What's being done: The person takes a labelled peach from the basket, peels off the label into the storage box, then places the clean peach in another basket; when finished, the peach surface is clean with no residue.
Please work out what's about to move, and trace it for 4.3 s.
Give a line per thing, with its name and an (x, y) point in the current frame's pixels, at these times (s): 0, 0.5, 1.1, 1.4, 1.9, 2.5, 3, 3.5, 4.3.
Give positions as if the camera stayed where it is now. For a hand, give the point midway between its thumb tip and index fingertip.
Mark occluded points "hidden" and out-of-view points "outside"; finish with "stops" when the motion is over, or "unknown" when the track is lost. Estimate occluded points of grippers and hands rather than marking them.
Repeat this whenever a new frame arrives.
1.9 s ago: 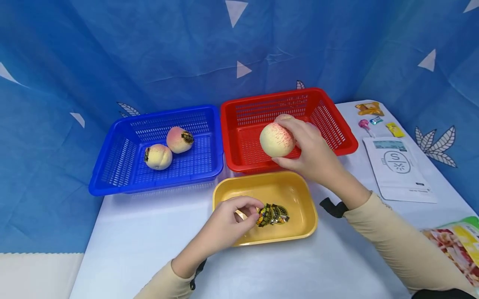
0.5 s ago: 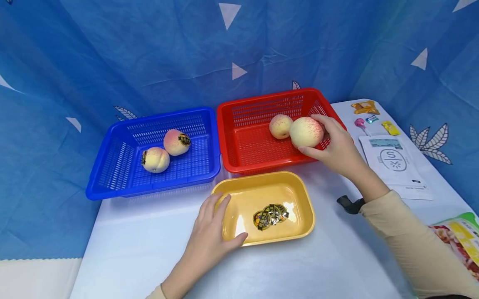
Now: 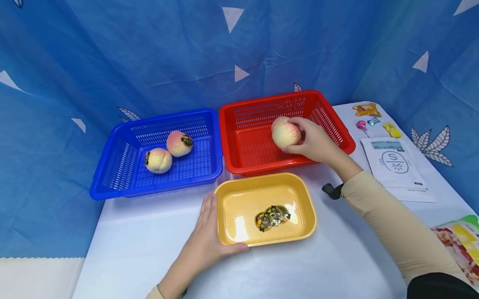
pale yellow peach: (286, 135) (277, 145) stops
black and gold label: (147, 158) (147, 158) (147, 158) (147, 158) (147, 158) (147, 158) (147, 158) (148, 159) (155, 166)
left hand: (230, 220) (229, 221) (228, 219) (205, 198) (132, 178) (119, 182) (117, 185) stops
right hand: (286, 135) (276, 144) (274, 141) (252, 138) (194, 145) (155, 153) (146, 157) (152, 160) (160, 167)

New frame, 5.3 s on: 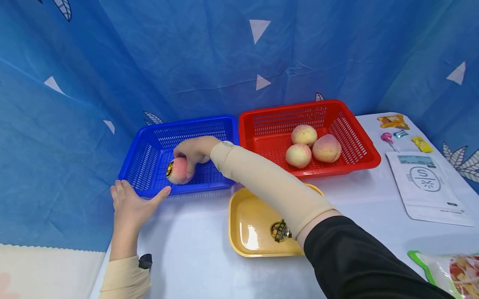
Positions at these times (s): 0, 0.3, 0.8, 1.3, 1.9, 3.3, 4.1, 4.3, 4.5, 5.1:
pink and yellow peach: (180, 170) (180, 161) (207, 148) (244, 153) (260, 160) (264, 166) (274, 164) (287, 157) (297, 156) (314, 157)
black and gold label: (170, 169) (170, 159) (199, 148) (237, 155) (254, 161) (254, 172) (258, 175) (269, 198) (273, 221) (277, 228)
right hand: (181, 172) (181, 161) (210, 148) (246, 151) (260, 159) (263, 165) (276, 165) (289, 160) (300, 157) (317, 158)

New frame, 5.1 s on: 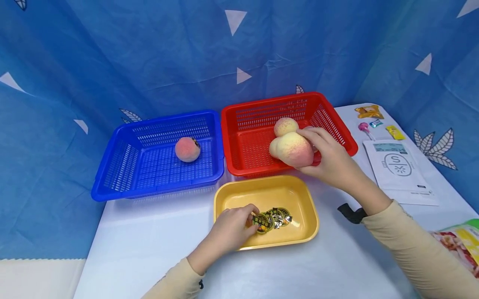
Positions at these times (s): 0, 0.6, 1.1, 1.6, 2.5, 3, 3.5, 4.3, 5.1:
pink and yellow peach: (295, 149) (299, 133) (264, 131) (257, 135) stops
pink and yellow peach: (187, 149) (187, 149) (187, 149) (187, 149) (187, 149) (187, 149) (187, 149) (184, 151) (180, 162)
black and gold label: (197, 144) (197, 144) (197, 144) (197, 144) (197, 144) (197, 144) (197, 144) hidden (182, 154)
left hand: (258, 222) (243, 178) (237, 163) unknown
right hand: (298, 150) (300, 131) (266, 130) (258, 133) (259, 131) (238, 140) (194, 141) (177, 149) (175, 157)

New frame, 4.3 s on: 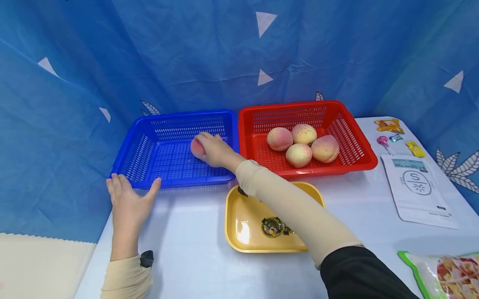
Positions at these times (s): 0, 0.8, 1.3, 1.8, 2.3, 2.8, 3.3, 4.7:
pink and yellow peach: (200, 148) (195, 159) (195, 163) (193, 165) (199, 155) (227, 152) (236, 160) (279, 144)
black and gold label: hidden (198, 151) (193, 160) (188, 167) (192, 156) (221, 153) (229, 163) (272, 220)
right hand: (194, 145) (191, 153) (188, 163) (186, 166) (193, 157) (221, 154) (229, 163) (273, 146)

